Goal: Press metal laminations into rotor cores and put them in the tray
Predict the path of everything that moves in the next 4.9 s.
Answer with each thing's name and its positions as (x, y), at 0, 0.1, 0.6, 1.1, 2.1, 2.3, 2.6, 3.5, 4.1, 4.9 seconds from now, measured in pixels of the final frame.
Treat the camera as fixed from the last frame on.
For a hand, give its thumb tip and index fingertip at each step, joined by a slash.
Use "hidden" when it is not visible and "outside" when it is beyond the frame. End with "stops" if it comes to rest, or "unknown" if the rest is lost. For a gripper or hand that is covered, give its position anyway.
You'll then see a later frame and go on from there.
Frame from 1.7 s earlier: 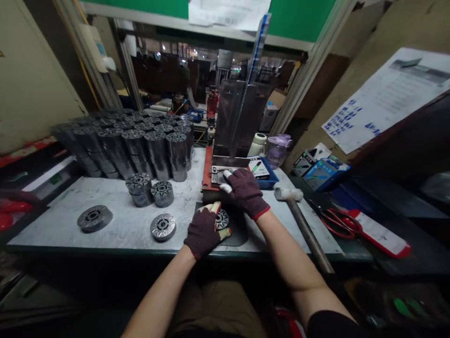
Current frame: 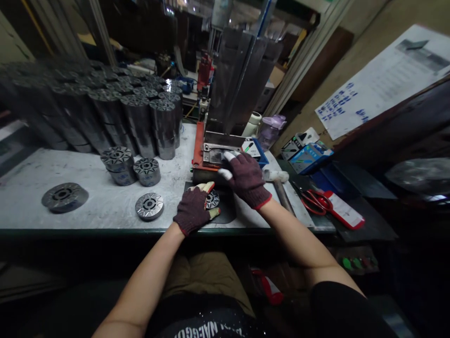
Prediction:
right hand: (222, 170)/(225, 157) (218, 166)/(221, 154) (217, 201)/(214, 197) (212, 185)/(214, 181) (212, 200)/(210, 194) (219, 173)/(221, 161) (218, 164)/(219, 160) (215, 166)/(220, 153) (212, 202)/(211, 197) (219, 171)/(218, 167)

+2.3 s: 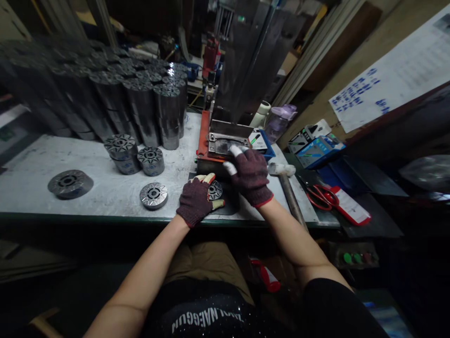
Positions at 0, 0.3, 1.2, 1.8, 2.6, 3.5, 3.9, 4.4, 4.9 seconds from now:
right hand: (223, 165)/(226, 152) (223, 155)/(224, 151) (220, 157)/(225, 144) (215, 193)/(214, 189) (223, 162)/(222, 158) (219, 164)/(223, 151) (218, 155)/(223, 143) (219, 193)/(216, 190) (222, 161)/(226, 147)

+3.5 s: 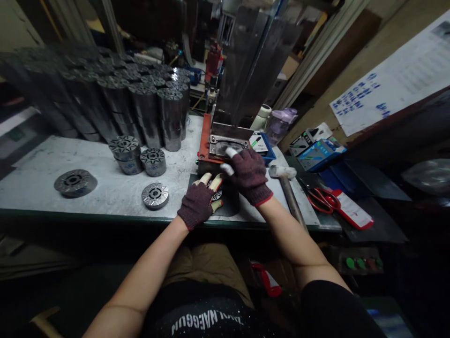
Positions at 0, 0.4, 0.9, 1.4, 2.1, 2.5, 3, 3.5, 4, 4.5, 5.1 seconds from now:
right hand: (220, 165)/(223, 152) (218, 156)/(223, 144) (219, 194)/(217, 190) (222, 161)/(226, 148) (221, 193)/(218, 190) (220, 169)/(224, 155) (219, 185)/(217, 180) (217, 189)/(216, 184) (223, 157)/(223, 154) (217, 189)/(215, 183) (223, 160)/(227, 147)

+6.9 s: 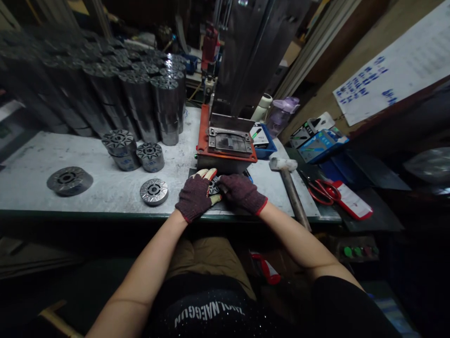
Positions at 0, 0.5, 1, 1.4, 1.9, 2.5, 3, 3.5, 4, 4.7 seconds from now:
right hand: (220, 186)/(217, 182) (223, 156)/(227, 141) (219, 180)/(218, 175) (216, 173)/(216, 166) (225, 152)/(224, 147) (215, 182)/(215, 173) (224, 149)/(225, 144) (219, 189)/(216, 186) (218, 190)/(216, 188) (224, 156)/(228, 141)

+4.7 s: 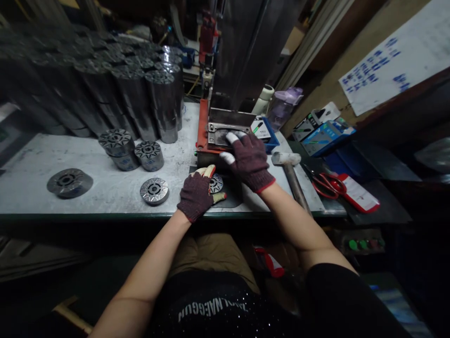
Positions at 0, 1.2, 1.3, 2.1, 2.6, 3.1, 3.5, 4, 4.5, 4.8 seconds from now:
left hand: (223, 194)/(215, 167) (221, 194)/(225, 175) (221, 194)/(225, 176) (222, 194)/(218, 170) (222, 195)/(218, 169) (222, 193)/(217, 169) (222, 193)/(225, 175) (219, 192)/(216, 169) stops
right hand: (224, 153)/(228, 138) (223, 148)/(226, 134) (223, 146)/(225, 137) (217, 177)/(218, 174) (224, 147)/(225, 143) (216, 183)/(214, 177) (224, 149)/(228, 135) (221, 189)/(217, 183) (225, 190)/(220, 183) (215, 189)/(211, 184)

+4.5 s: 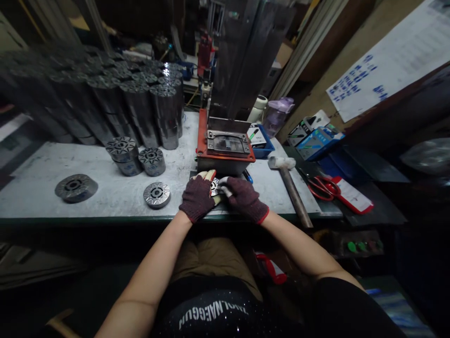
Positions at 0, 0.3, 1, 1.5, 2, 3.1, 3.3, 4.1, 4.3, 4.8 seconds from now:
round slotted rotor core: (214, 188) (212, 189) (213, 188) (212, 188) (213, 190) (267, 189) stops
round slotted rotor core: (122, 148) (122, 148) (122, 148) (122, 148) (122, 148) (124, 151) (125, 150) (215, 188) stops
left hand: (219, 195)/(214, 172) (218, 196)/(215, 172) (222, 193)/(213, 172) (221, 193)/(212, 171) (189, 173)/(201, 167) (142, 154)/(107, 133) (143, 152)/(116, 130) (222, 194)/(215, 173) stops
right hand: (223, 192)/(218, 186) (214, 191)/(210, 186) (224, 162)/(221, 159) (218, 186)/(218, 173) (207, 199)/(216, 177) (234, 193)/(234, 184) (231, 193)/(229, 185) (218, 152)/(218, 143) (223, 168)/(219, 162) (216, 176)/(215, 172)

